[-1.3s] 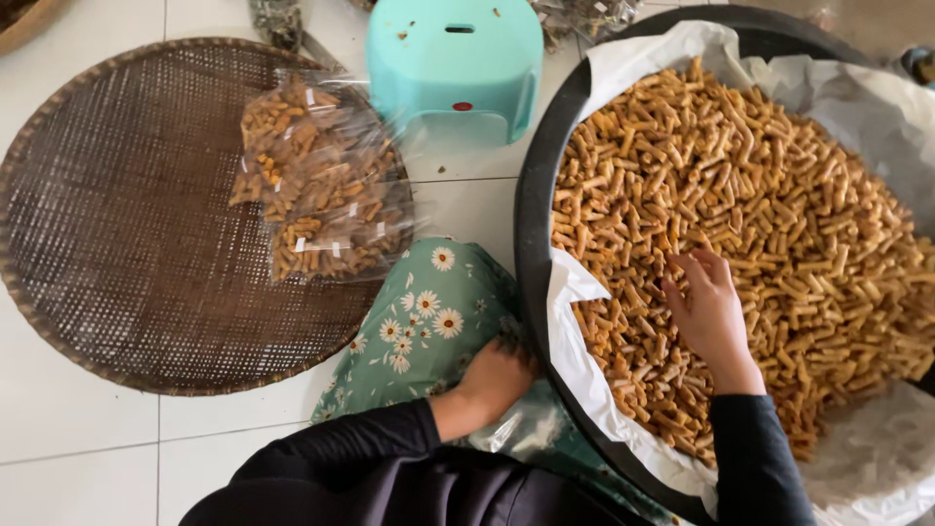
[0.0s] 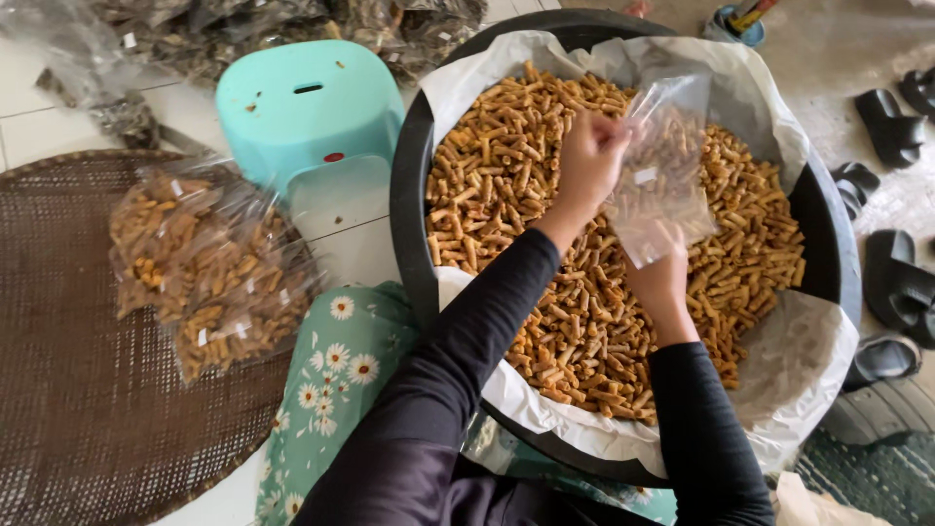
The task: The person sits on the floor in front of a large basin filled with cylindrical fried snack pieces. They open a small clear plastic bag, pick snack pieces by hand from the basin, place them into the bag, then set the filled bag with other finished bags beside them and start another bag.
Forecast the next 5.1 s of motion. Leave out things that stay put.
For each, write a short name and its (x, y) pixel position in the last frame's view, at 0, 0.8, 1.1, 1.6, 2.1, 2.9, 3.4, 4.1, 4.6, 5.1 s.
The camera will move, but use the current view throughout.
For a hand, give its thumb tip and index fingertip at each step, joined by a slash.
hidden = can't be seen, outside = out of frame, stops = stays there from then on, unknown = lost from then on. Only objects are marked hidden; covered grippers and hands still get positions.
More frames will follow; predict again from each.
small clear plastic bag: (660, 168) (679, 181) (627, 178) (622, 155) (628, 158) (568, 133) (621, 169) (615, 160) (628, 166) (622, 156)
handful of fried snack sticks: hidden hidden hidden hidden hidden hidden hidden (602, 288) (740, 131) (592, 170)
left hand: (638, 123)/(624, 120) (675, 203)/(649, 191) (664, 264)/(658, 198) (662, 294)/(675, 225) (606, 153)/(644, 147) (514, 97)/(512, 90) (544, 131)/(605, 142) (530, 138)/(564, 160) (535, 147)/(582, 160) (524, 149)/(590, 164)
right hand: (633, 244)/(637, 227) (697, 222)/(694, 205) (697, 228)/(695, 213) (638, 252)/(637, 228) (632, 241)/(620, 197) (603, 243)/(609, 215) (552, 316)/(567, 265) (605, 307)/(591, 286) (720, 163)/(720, 133) (700, 109)/(697, 93)

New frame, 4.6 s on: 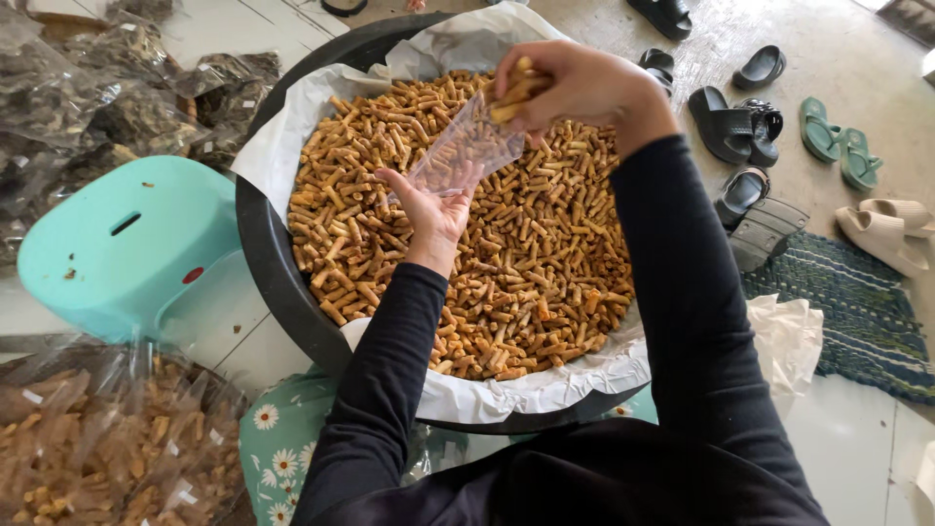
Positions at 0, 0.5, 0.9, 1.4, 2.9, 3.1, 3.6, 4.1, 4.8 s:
small clear plastic bag: (465, 149) (456, 143) (440, 136) (443, 137) (447, 167) (453, 164) (449, 163) (96, 428) (114, 477)
handful of fried snack sticks: (516, 91) (437, 167) (418, 162) (426, 163) hidden hidden hidden hidden hidden
left hand: (374, 174)/(427, 161) (367, 179)/(435, 162) (346, 167)/(409, 136) (354, 168)/(416, 134) (387, 155)/(405, 140) (409, 140)/(419, 142) (418, 154)/(421, 151) (52, 465)/(66, 455) outside/(81, 508)
right hand: (516, 123)/(503, 99) (473, 89)/(467, 75) (462, 288)/(449, 238) (489, 323)/(455, 297) (557, 96)/(551, 80) (561, 179)/(554, 174) (518, 231)/(518, 220) (522, 228)/(520, 217) (524, 240)/(523, 226)

